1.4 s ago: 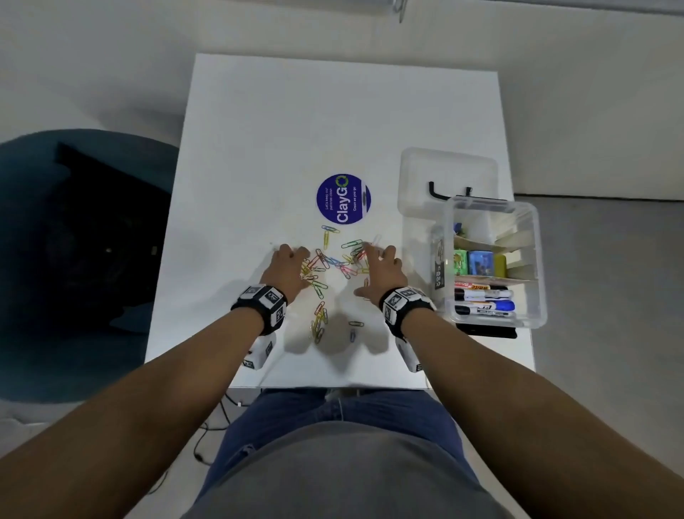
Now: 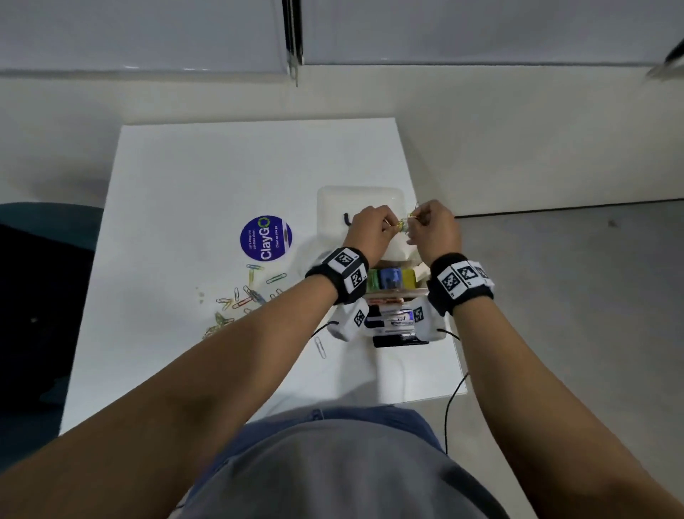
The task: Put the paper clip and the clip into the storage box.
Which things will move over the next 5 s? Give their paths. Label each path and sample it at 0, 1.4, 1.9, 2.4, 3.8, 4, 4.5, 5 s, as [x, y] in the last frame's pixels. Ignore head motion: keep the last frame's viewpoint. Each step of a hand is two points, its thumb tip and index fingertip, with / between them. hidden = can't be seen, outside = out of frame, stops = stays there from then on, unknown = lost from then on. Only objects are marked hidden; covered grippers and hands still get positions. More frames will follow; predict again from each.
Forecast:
bunch of colored paper clips: [405, 224] [258, 304] [255, 308] [256, 304] [259, 307] [259, 307] [248, 307] [257, 316]
left hand: [392, 227]/[393, 228] [250, 349]/[235, 290] [236, 336]/[228, 310] [234, 313]/[237, 309] [270, 291]/[268, 286] [253, 365]/[234, 356] [253, 346]/[239, 295] [250, 326]/[256, 320]
right hand: [415, 220]/[414, 216] [293, 310]/[297, 286] [301, 324]/[287, 308] [296, 301]/[295, 301] [307, 303]/[300, 292] [313, 335]/[305, 317] [284, 377]/[281, 322] [283, 332]/[275, 320]

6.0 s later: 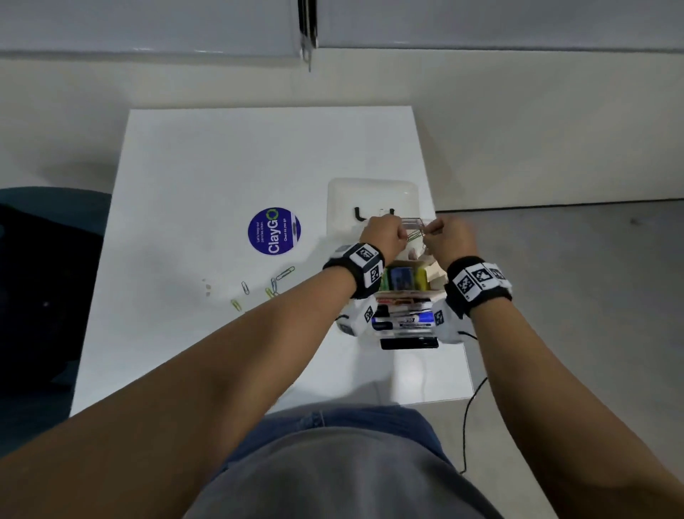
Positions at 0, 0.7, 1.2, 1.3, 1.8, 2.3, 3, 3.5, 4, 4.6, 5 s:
bunch of colored paper clips: [415, 234] [410, 252] [270, 318] [266, 319] [260, 323] [262, 324] [426, 227] [415, 251] [415, 251] [273, 329] [273, 335]
left hand: [399, 239]/[403, 244] [300, 238]/[309, 235] [260, 325]/[253, 294] [257, 340]/[259, 304] [245, 328]/[250, 310] [248, 316]/[250, 315] [395, 234]/[404, 235] [389, 229]/[402, 231] [248, 281]/[251, 272] [268, 344]/[263, 314] [259, 330]/[265, 324]
right hand: [428, 237]/[424, 236] [344, 249]/[334, 243] [284, 305]/[282, 264] [276, 309]/[278, 270] [281, 339]/[271, 307] [299, 302]/[296, 299] [431, 229]/[433, 228] [428, 237]/[423, 227] [309, 311]/[301, 288] [293, 340]/[287, 319] [296, 328]/[292, 315]

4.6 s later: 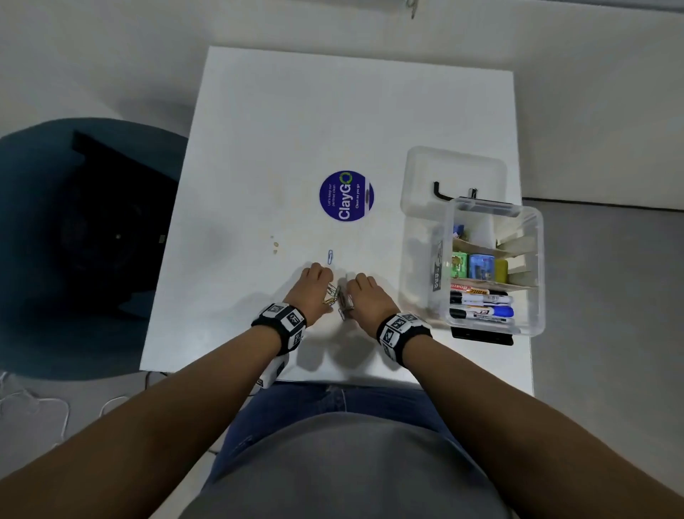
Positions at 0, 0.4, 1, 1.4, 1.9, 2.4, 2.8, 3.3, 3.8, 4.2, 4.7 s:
bunch of colored paper clips: [338, 296] [336, 302] [364, 241] [525, 210] [416, 261] [331, 300] [331, 300] [331, 300] [326, 299] [330, 299] [333, 306]
left hand: [331, 310]/[328, 280] [324, 295]/[330, 290] [375, 246]/[375, 245] [527, 211]/[525, 208] [490, 216]/[508, 217] [307, 282]/[307, 277] [283, 309]/[286, 307] [308, 310]/[302, 276] [309, 302]/[306, 296] [324, 299]/[328, 283] [322, 300]/[316, 295]
right hand: [356, 311]/[352, 289] [360, 299]/[356, 285] [409, 250]/[407, 251] [533, 214]/[535, 213] [526, 225]/[518, 215] [386, 303]/[377, 289] [355, 314]/[357, 303] [355, 304]/[352, 288] [364, 299]/[362, 289] [381, 300]/[378, 289] [356, 299]/[346, 285]

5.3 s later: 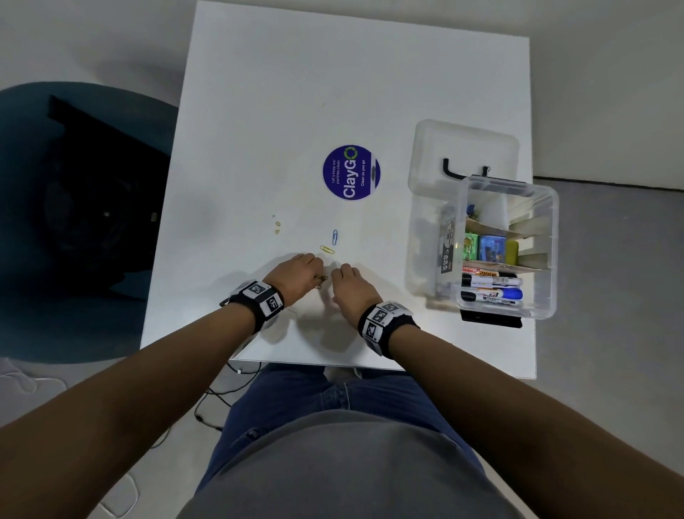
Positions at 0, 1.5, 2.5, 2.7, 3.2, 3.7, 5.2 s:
bunch of colored paper clips: [326, 280] [526, 219] hidden hidden hidden hidden hidden
left hand: [322, 276]/[316, 272] [490, 200]/[499, 199] [294, 304]/[293, 305] [315, 287]/[316, 270] [319, 277]/[316, 271] [307, 282]/[313, 276] [275, 252]/[292, 253]
right hand: [342, 297]/[339, 276] [552, 203]/[543, 190] [375, 294]/[367, 281] [373, 297]/[364, 294] [377, 299]/[369, 290] [363, 292]/[362, 290] [344, 246]/[342, 241]

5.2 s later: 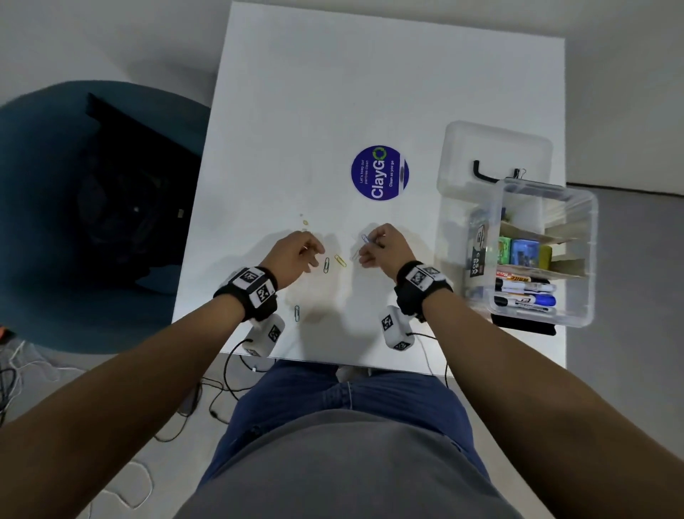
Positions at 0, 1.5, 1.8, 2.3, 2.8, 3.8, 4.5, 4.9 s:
left hand: [304, 251]/[320, 252] [303, 294]/[299, 290] [308, 284]/[303, 284] [309, 263]/[314, 257] [328, 264]/[321, 260] [351, 256]/[348, 253] [572, 217]/[584, 202] [486, 161]/[502, 162]
right hand: [372, 246]/[371, 241] [345, 252]/[351, 256] [348, 265]/[350, 250] [369, 255]/[372, 254] [361, 267]/[366, 262] [434, 239]/[423, 237] [596, 211]/[579, 196] [598, 235]/[597, 212]

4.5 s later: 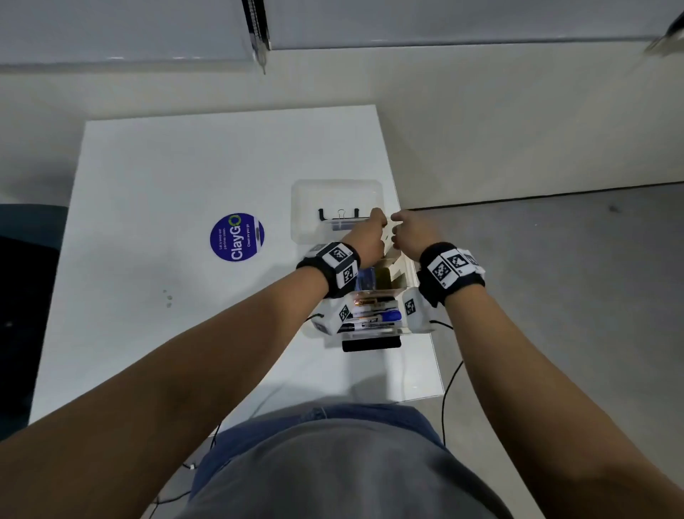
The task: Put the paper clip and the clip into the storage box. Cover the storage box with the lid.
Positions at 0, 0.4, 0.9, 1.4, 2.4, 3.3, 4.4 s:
clear plastic storage box: [371, 286] [371, 286] [371, 286] [371, 286] [371, 286] [364, 292] [273, 302]
clear lid with black handle: [336, 211] [336, 211] [336, 211] [336, 211] [321, 166] [365, 279] [274, 289]
black binder clip: [342, 215] [342, 215] [343, 216] [340, 252] [340, 252] hidden hidden
left hand: [374, 242]/[382, 227] [301, 211]/[314, 209] [343, 217]/[340, 218] [355, 229]/[350, 228] [332, 203]/[323, 196] [330, 260]/[315, 259] [213, 269]/[198, 283]
right hand: [398, 232]/[390, 222] [406, 251]/[405, 232] [404, 263]/[400, 236] [404, 259]/[401, 237] [383, 206]/[393, 203] [403, 256]/[405, 242] [317, 255]/[347, 257]

